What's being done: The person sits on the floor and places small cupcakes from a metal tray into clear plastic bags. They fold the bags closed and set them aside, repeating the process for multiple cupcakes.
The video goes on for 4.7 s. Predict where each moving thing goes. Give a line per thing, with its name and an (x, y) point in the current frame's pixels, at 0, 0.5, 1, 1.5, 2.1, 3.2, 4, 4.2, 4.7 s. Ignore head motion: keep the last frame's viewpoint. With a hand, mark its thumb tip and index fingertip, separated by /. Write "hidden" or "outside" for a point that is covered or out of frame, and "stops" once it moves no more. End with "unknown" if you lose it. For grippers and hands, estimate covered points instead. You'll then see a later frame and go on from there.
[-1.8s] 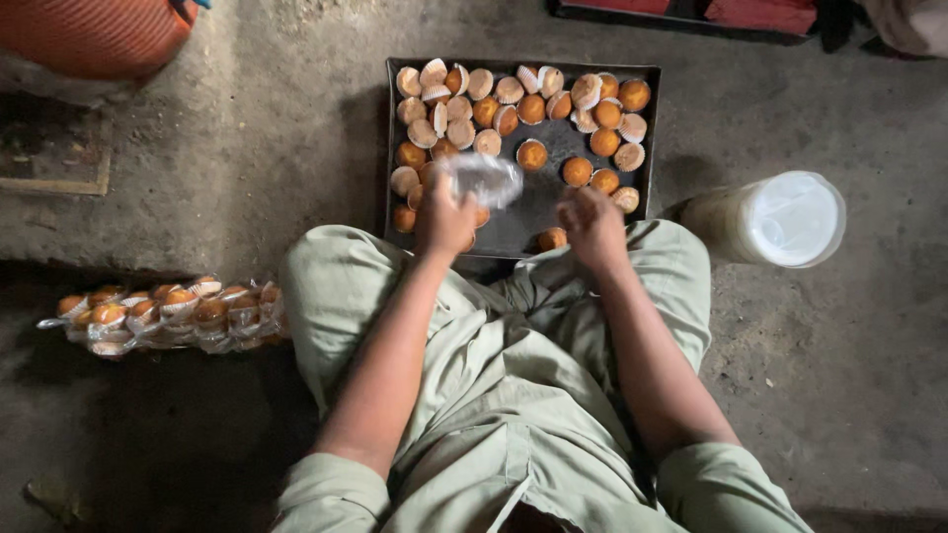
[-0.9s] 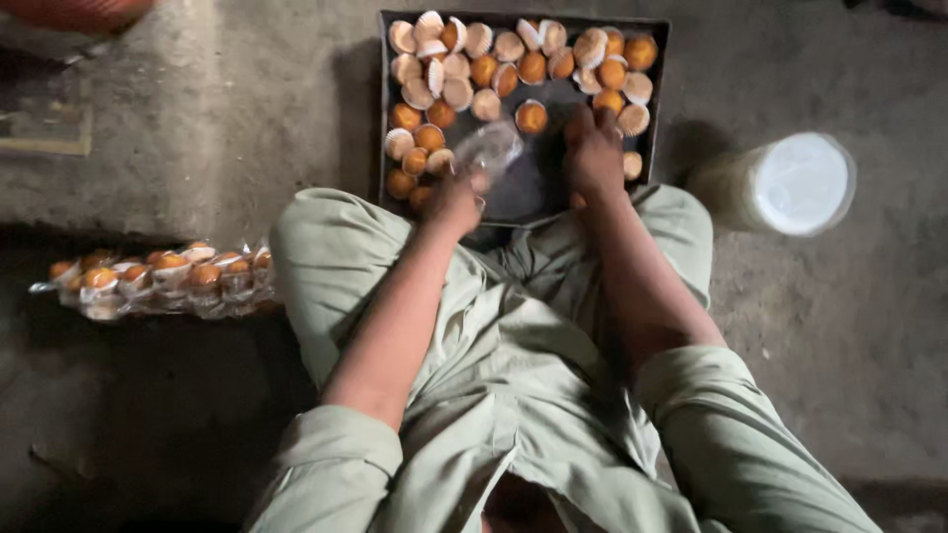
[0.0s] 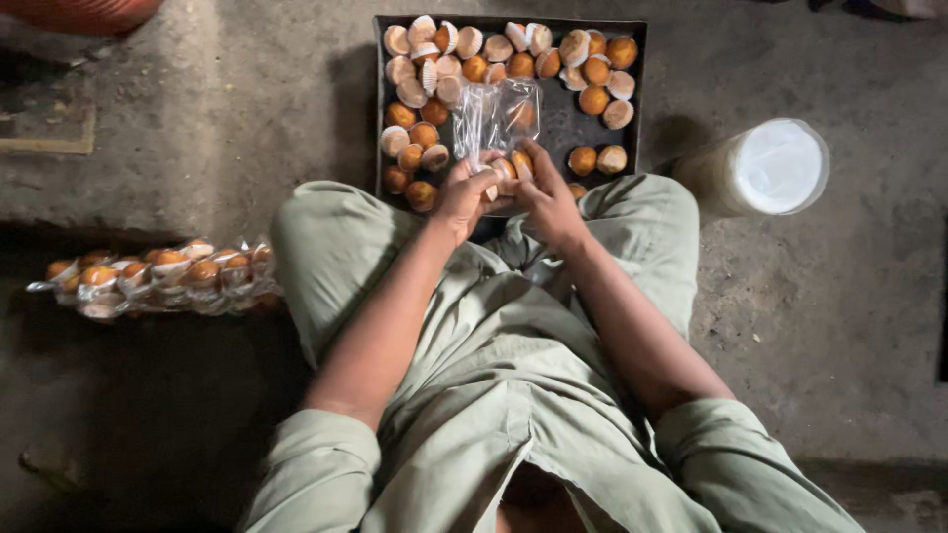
clear plastic bag: (495, 118) (501, 111) (482, 185) (529, 249) (527, 200) (472, 108) (448, 92) (441, 85) (432, 92)
handful of small cupcakes in paper liners: (508, 170) (525, 169) (576, 173) (546, 232) hidden (463, 113) (440, 106) (436, 98) (425, 97)
handful of small cupcakes in paper liners: (597, 160) (597, 160) (597, 160) (597, 160) (597, 160) (593, 166) (591, 159) (585, 161) (500, 109)
left hand: (501, 167)/(506, 151) (512, 171)/(520, 146) (464, 170)/(464, 164) (530, 207)/(558, 193) (511, 177)/(525, 176) (450, 109)/(461, 83) (414, 101)/(426, 64) (408, 95)/(416, 56) (403, 103)/(406, 67)
right hand: (510, 179)/(518, 132) (522, 187)/(551, 151) (558, 184)/(600, 156) (543, 237)/(539, 225) (507, 223)/(494, 210) (599, 147)/(603, 150) (578, 160)/(610, 131) (579, 143)/(601, 130) (476, 130)/(498, 103)

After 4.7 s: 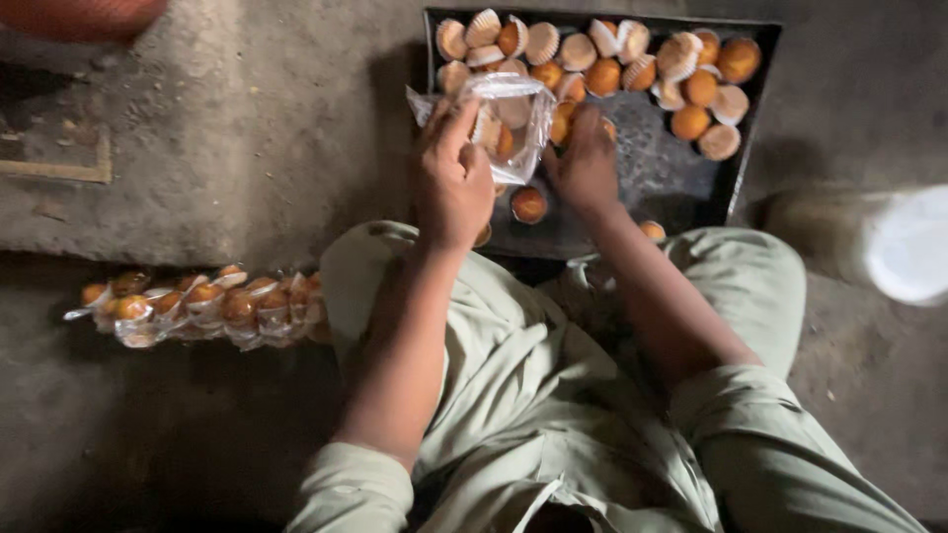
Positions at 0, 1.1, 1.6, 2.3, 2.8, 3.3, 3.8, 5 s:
clear plastic bag: (501, 127) (594, 212) (652, 269) (690, 318) (703, 351) (578, 386) (666, 313) (720, 334)
handful of small cupcakes in paper liners: (492, 136) hidden (632, 282) (666, 326) (686, 355) (571, 374) (654, 310) hidden
handful of small cupcakes in paper liners: (575, 127) hidden (657, 242) (692, 300) hidden hidden hidden hidden
left hand: (464, 139)/(472, 97) (575, 220)/(614, 188) (778, 334)/(857, 342) (792, 425)/(789, 420) (688, 345)/(695, 343) (556, 398)/(546, 394) (634, 356)/(642, 347) (708, 384)/(762, 355)
right hand: (540, 143)/(570, 113) (594, 238)/(591, 215) (706, 295)/(716, 281) (737, 452)/(727, 411) (734, 384)/(751, 374) (625, 424)/(613, 401) (671, 396)/(708, 343) (717, 424)/(704, 385)

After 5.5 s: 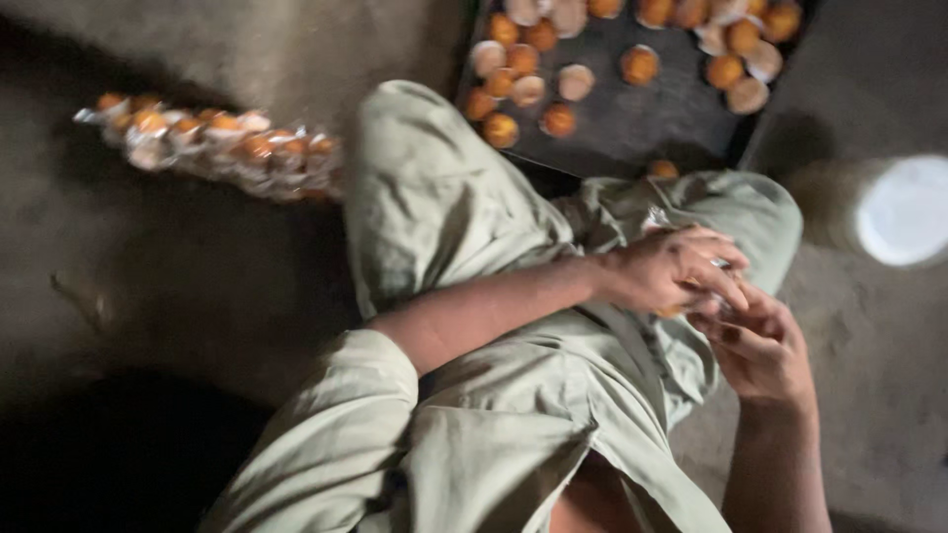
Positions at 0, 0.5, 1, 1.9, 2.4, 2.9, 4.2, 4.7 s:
clear plastic bag: (681, 274) (462, 58) (275, 109) (273, 95) stops
clear plastic bag: hidden hidden hidden (900, 205) (902, 214) (710, 187) (601, 124) (579, 173)
handful of small cupcakes in paper liners: hidden (463, 63) (275, 109) (273, 95) stops
left hand: (713, 309)/(733, 303) (414, 42)/(424, 31) (240, 100)/(234, 90) (535, 183)/(531, 166) (536, 179)/(531, 165) (608, 206)/(636, 155) (531, 62)/(543, 74) (533, 73)/(525, 86)
right hand: (724, 332)/(706, 288) (670, 245)/(680, 213) (644, 243)/(649, 228) (872, 227)/(868, 226) (907, 234)/(922, 228) (683, 205)/(688, 188) (698, 147)/(679, 168) (699, 152)/(713, 147)

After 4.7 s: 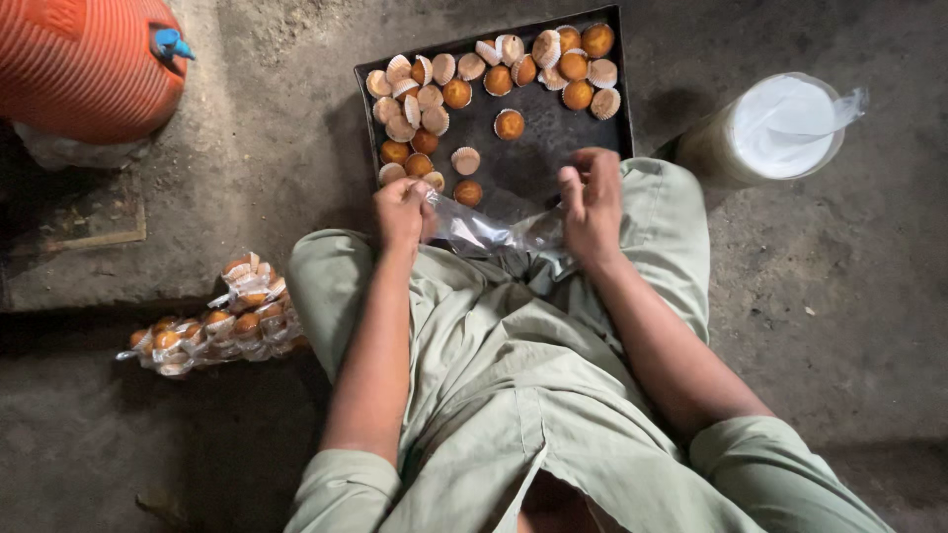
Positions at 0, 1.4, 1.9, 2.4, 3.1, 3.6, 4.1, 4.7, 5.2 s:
clear plastic bag: (496, 230) (517, 211) (418, 131) (443, 119) (492, 112) (508, 143) (519, 213) (541, 214) (502, 168)
handful of small cupcakes in paper liners: (508, 126) (508, 126) (506, 124) (467, 171) (523, 161) (556, 174) (520, 213) (552, 234) (462, 185)
left hand: (423, 176)/(425, 187) (500, 235)/(497, 206) (417, 133)/(399, 115) (451, 182)/(439, 157) (498, 187)/(508, 161) (511, 192)/(512, 189) (519, 216)/(534, 195) (534, 186)/(564, 176) (486, 163)/(501, 157)
right hand: (565, 174)/(577, 164) (536, 229)/(522, 215) (506, 152)/(500, 128) (461, 174)/(452, 154) (519, 174)/(541, 140) (529, 200)/(568, 154) (533, 229)/(514, 200) (534, 204)/(517, 199) (492, 198)/(479, 193)

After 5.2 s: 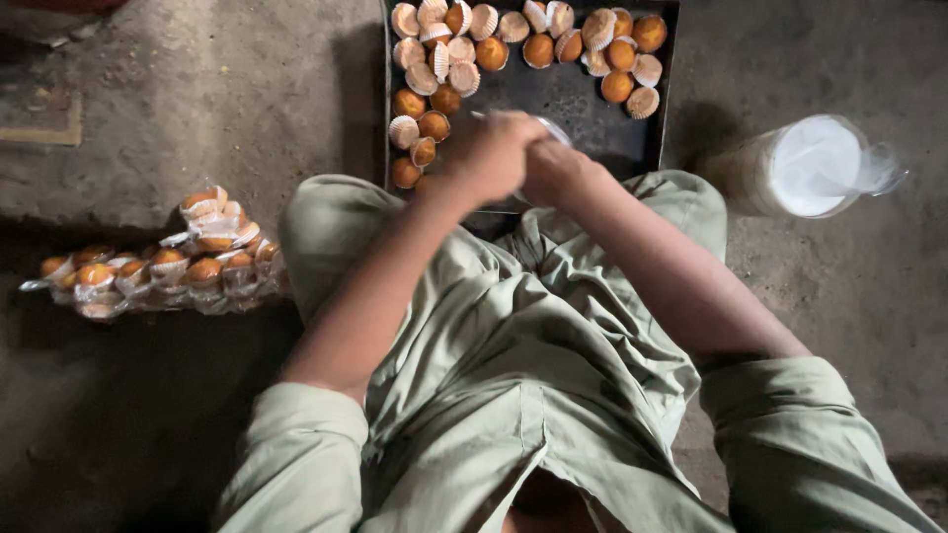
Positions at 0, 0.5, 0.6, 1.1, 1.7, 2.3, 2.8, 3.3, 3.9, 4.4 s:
clear plastic bag: (536, 148) (387, 53) (371, 44) (357, 38) (345, 31) (371, 32) (482, 95) (584, 184) (626, 201) (657, 249)
handful of small cupcakes in paper liners: (484, 154) (372, 47) (351, 42) (332, 32) (316, 16) (345, 16) (475, 87) (538, 154) (608, 230) (635, 255)
handful of small cupcakes in paper liners: (485, 162) (486, 157) (475, 165) (419, 141) (420, 83) (467, 98) (712, 211) (586, 184) (613, 187) (655, 223)
left hand: (525, 139)/(540, 135) (352, 62)/(355, 29) (329, 62)/(332, 25) (311, 65)/(311, 22) (307, 60)/(301, 14) (329, 59)/(329, 17) (440, 93)/(460, 60) (568, 188)/(608, 167) (729, 248)/(743, 247) (761, 316)/(760, 314)
right hand: (512, 177)/(498, 168) (464, 174)/(471, 144) (455, 165)/(470, 146) (398, 146)/(424, 133) (404, 90)/(406, 38) (458, 125)/(475, 74) (690, 225)/(731, 184) (593, 225)/(581, 198) (658, 244)/(654, 218) (678, 277)/(681, 246)

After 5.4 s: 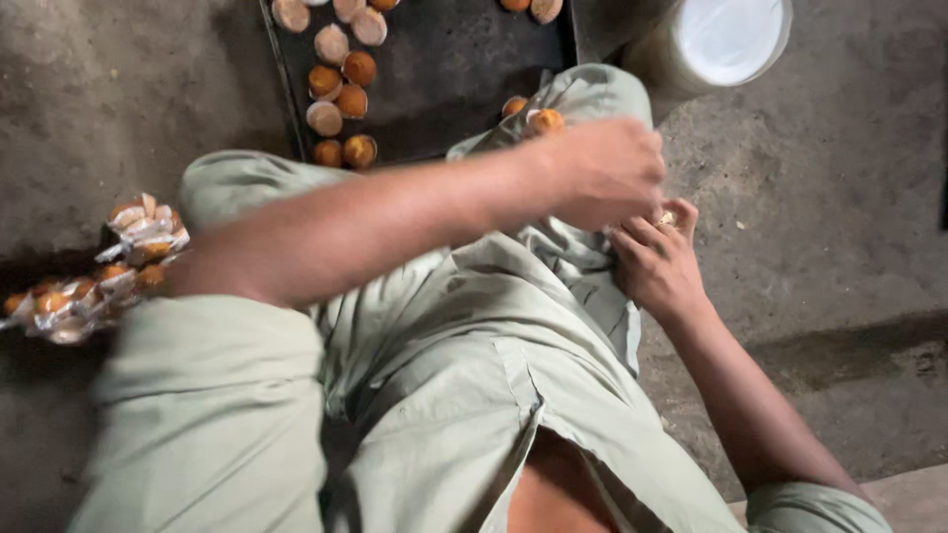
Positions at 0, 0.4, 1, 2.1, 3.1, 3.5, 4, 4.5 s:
clear plastic bag: (570, 141) (559, 164) (457, 265) (590, 162) (595, 161) (592, 164) (578, 157) (569, 159)
handful of small cupcakes in paper liners: (547, 123) (554, 138) (446, 245) (575, 129) (591, 129) (586, 129) (581, 129) (565, 139)
left hand: (616, 199)/(604, 190) (551, 166)/(545, 151) (450, 282)/(448, 279) (616, 217)/(632, 144) (617, 221)/(636, 190) (605, 219)/(629, 191) (610, 211)/(632, 212) (575, 195)/(579, 196)
right hand: (619, 249)/(607, 232) (602, 195)/(606, 165) (493, 271)/(481, 261) (640, 186)/(659, 177) (632, 224)/(615, 211) (628, 228)/(615, 218) (641, 241)/(617, 210) (612, 200)/(623, 173)

